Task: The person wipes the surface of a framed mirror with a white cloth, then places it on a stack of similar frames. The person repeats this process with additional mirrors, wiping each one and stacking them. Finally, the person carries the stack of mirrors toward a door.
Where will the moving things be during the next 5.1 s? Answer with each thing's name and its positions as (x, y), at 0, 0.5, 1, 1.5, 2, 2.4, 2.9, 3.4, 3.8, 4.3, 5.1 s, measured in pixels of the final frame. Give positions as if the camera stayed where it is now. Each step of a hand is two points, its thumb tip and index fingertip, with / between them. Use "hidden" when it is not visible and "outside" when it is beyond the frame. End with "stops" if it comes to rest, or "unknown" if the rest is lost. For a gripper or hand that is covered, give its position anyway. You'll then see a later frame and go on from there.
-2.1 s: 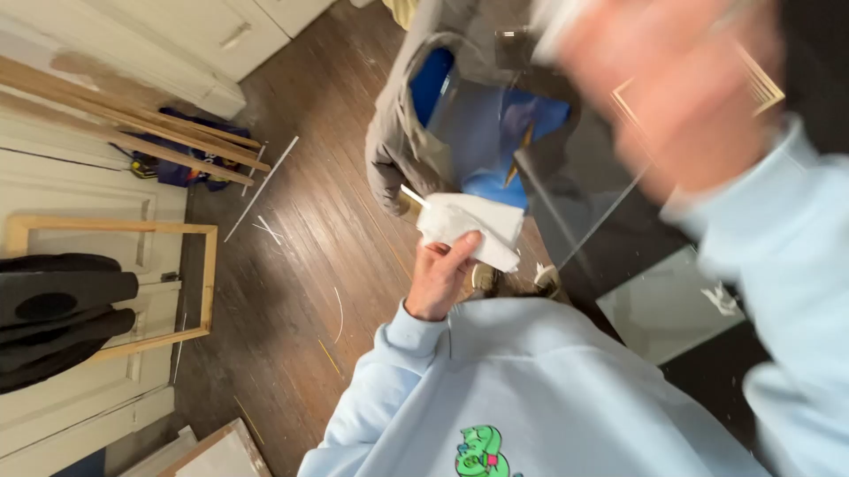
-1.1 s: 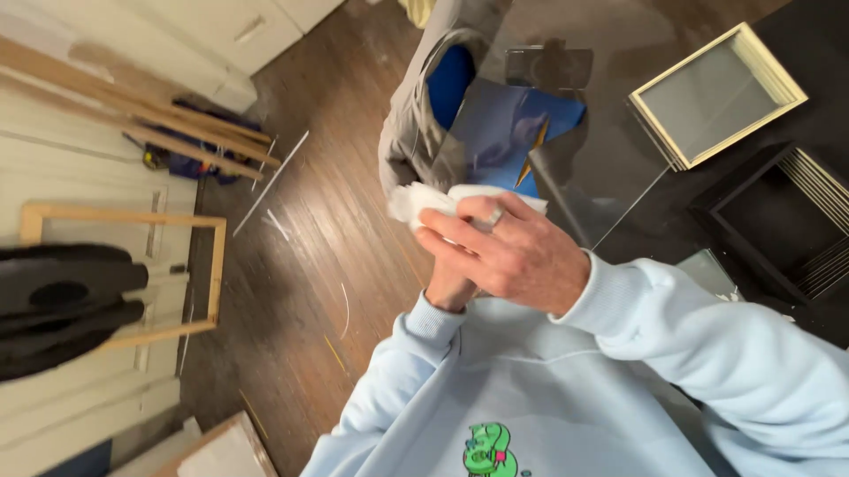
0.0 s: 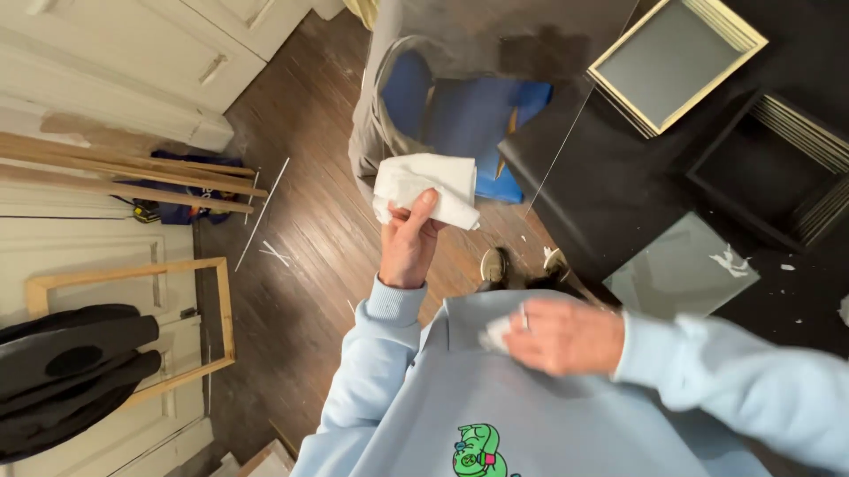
folded white paper towel: (427, 188) (427, 177) (456, 193) (449, 170) (401, 113) (454, 132) (515, 142) (526, 147) (529, 146) (545, 144) (574, 148)
crumpled white paper towel: (496, 334) (692, 246) (687, 184) (681, 188) (790, 269) (648, 242) (628, 237) (630, 237) (631, 237) (630, 234) (621, 219)
clear glass pane: (491, 86) (481, 80) (485, 116) (497, 101) (464, 80) (492, 120) (536, 155) (545, 154) (546, 154) (556, 156) (612, 137)
black picture frame with pale wood back: (772, 170) (772, 170) (772, 170) (785, 172) (831, 155) (622, 157) (607, 162) (609, 159) (610, 158) (609, 155) (617, 140)
left hand: (428, 195)/(429, 170) (427, 185)/(423, 167) (458, 193)/(452, 178) (453, 173)/(447, 155) (404, 117)/(403, 127) (464, 139)/(455, 150) (518, 151)/(508, 160) (532, 154)/(522, 159) (534, 155)/(522, 162) (551, 154)/(538, 163) (572, 147)/(560, 148)
right hand: (527, 348)/(522, 344) (724, 216)/(707, 208) (688, 146)/(714, 164) (698, 154)/(709, 165) (789, 211)/(815, 230) (651, 192)/(662, 207) (630, 193)/(645, 211) (630, 193)/(644, 207) (631, 192)/(645, 208) (626, 189)/(638, 200) (602, 182)/(642, 139)

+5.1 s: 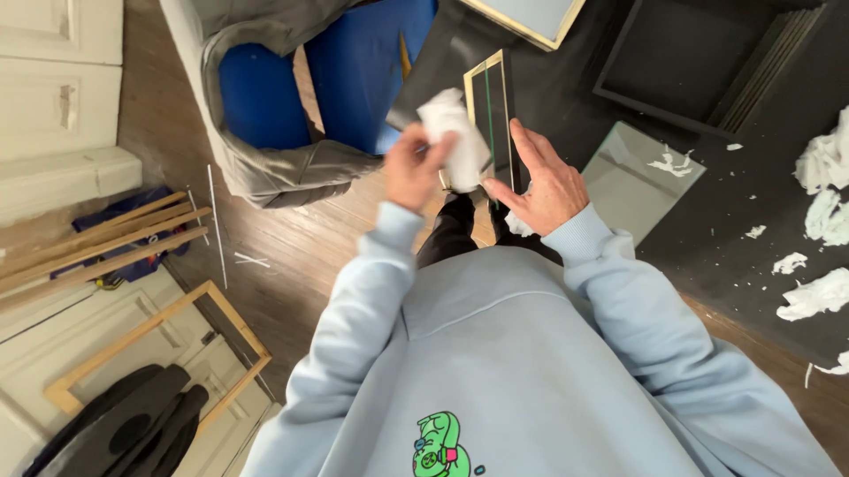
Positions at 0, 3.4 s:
folded white paper towel: (454, 135) (536, 75)
crumpled white paper towel: (519, 223) outside
clear glass pane: (483, 126) outside
black picture frame with pale wood back: (491, 126) outside
left hand: (451, 136)/(439, 140) (522, 48)/(502, 44)
right hand: (489, 182)/(517, 118) outside

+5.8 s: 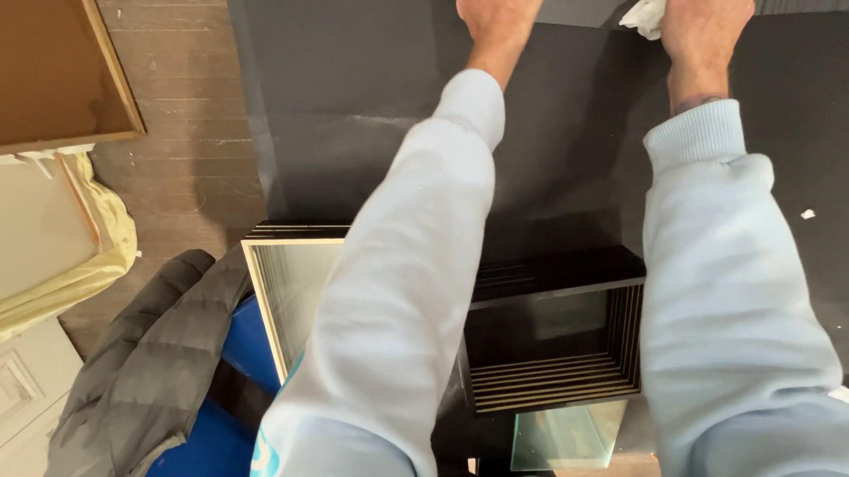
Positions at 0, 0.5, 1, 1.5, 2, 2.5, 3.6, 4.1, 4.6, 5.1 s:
folded white paper towel: hidden hidden hidden (412, 322) outside outside outside outside outside outside
crumpled white paper towel: (643, 17) (638, 4) (712, 20) outside outside outside outside outside outside outside
clear glass pane: (581, 11) outside outside (458, 156) outside outside outside outside outside outside
right hand: outside outside (717, 27)/outside outside outside outside outside outside outside outside

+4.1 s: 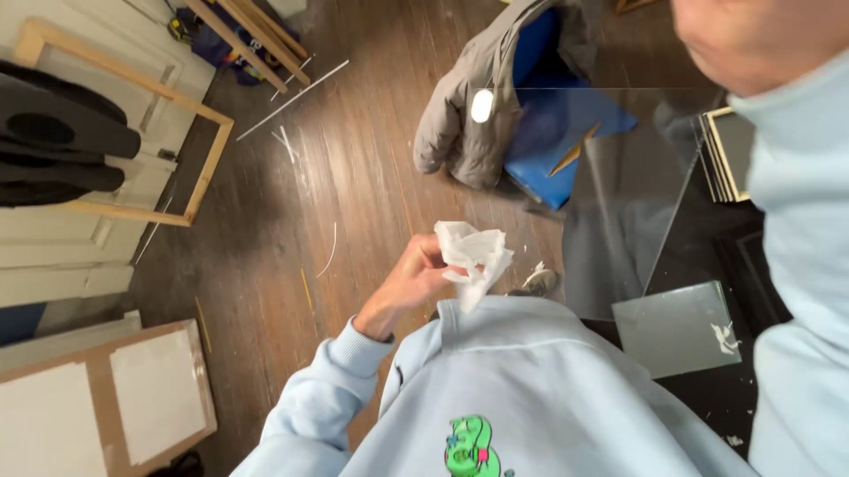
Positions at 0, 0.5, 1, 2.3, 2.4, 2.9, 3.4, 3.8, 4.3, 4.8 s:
folded white paper towel: (474, 260) (447, 220) (464, 187) (565, 167) (577, 164) (590, 183) (599, 192) (602, 193) (608, 200) (666, 206)
crumpled white paper towel: (569, 229) (527, 372) (596, 313) outside outside (703, 249) (699, 249) (697, 250) (699, 247) (700, 236)
clear glass pane: (584, 192) (549, 157) (558, 131) (618, 111) (629, 120) (630, 157) (636, 169) (637, 172) (640, 175) (690, 162)
black picture frame with pale wood back: (746, 272) (746, 272) (746, 272) outside outside (694, 193) (692, 196) (691, 197) (694, 193) (703, 179)
left hand: (463, 273)/(478, 264) (447, 231)/(457, 219) (464, 204)/(475, 188) (573, 174)/(570, 167) (584, 170)/(581, 164) (593, 187)/(592, 181) (602, 196)/(595, 193) (605, 196)/(600, 192) (610, 203)/(603, 200) (665, 208)/(649, 211)
right hand: (666, 24)/(632, 7) (575, 370)/(550, 371) (636, 322)/(606, 322) outside outside (719, 218)/(726, 218) (714, 218)/(720, 224) (714, 218)/(720, 220) (714, 212)/(718, 214) (704, 205)/(732, 182)

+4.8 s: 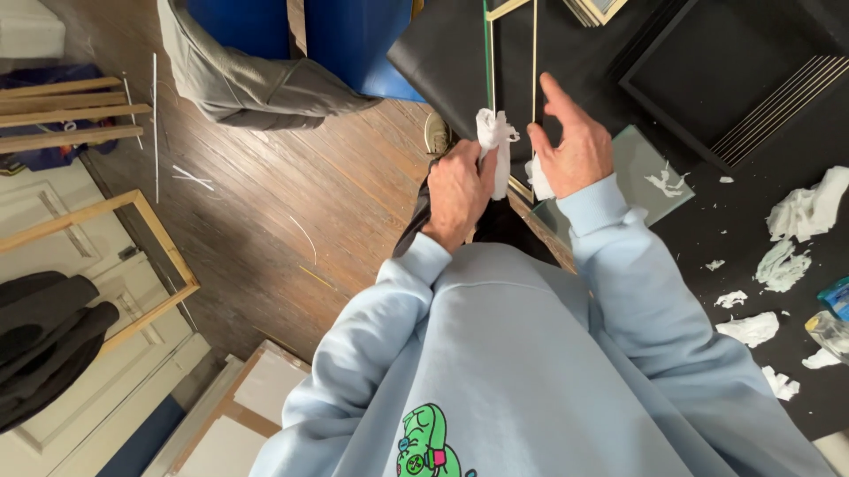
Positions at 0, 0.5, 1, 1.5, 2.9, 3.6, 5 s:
folded white paper towel: (496, 143) (422, 162) (490, 139) (473, 78) outside outside hidden
crumpled white paper towel: (539, 176) (571, 166) (589, 151) (639, 108) outside outside hidden
clear glass pane: (491, 73) (530, 91) (539, 89) (581, 14) outside outside outside
black picture frame with pale wood back: (515, 90) (531, 91) (540, 87) (586, 6) outside outside outside
left hand: (494, 149)/(481, 159) (412, 147)/(426, 148) (487, 112)/(476, 97) (474, 43)/(479, 6) outside outside outside
right hand: (530, 129)/(550, 77) (570, 114)/(582, 71) (595, 103)/(603, 72) (655, 55)/(672, 20) outside outside unknown

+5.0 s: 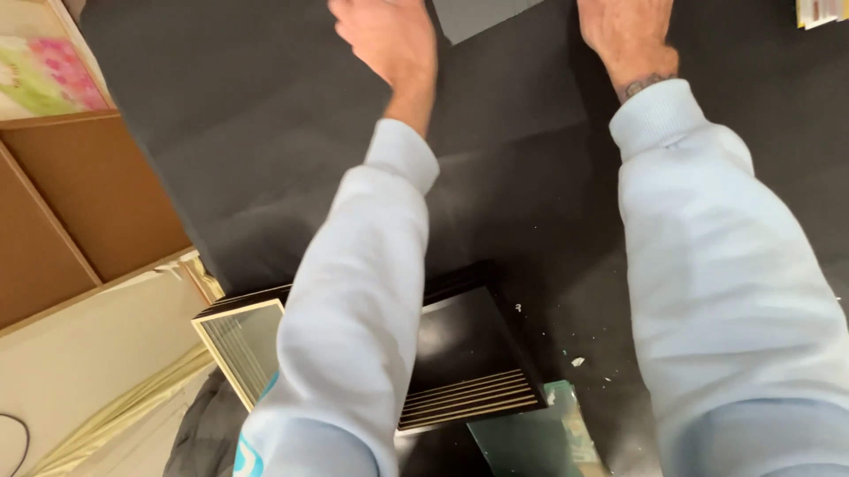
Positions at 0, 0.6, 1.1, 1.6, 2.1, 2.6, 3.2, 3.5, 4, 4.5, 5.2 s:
folded white paper towel: hidden (448, 5) (410, 32) (357, 147) (281, 383) outside outside outside outside outside outside
crumpled white paper towel: hidden hidden (614, 20) (593, 166) (560, 383) outside outside outside outside outside outside
clear glass pane: (480, 13) (480, 13) (518, 14) (495, 117) outside outside outside outside outside outside outside
left hand: outside outside outside/(404, 4) (346, 156)/(349, 124) (201, 421)/(260, 352) outside outside outside outside outside outside

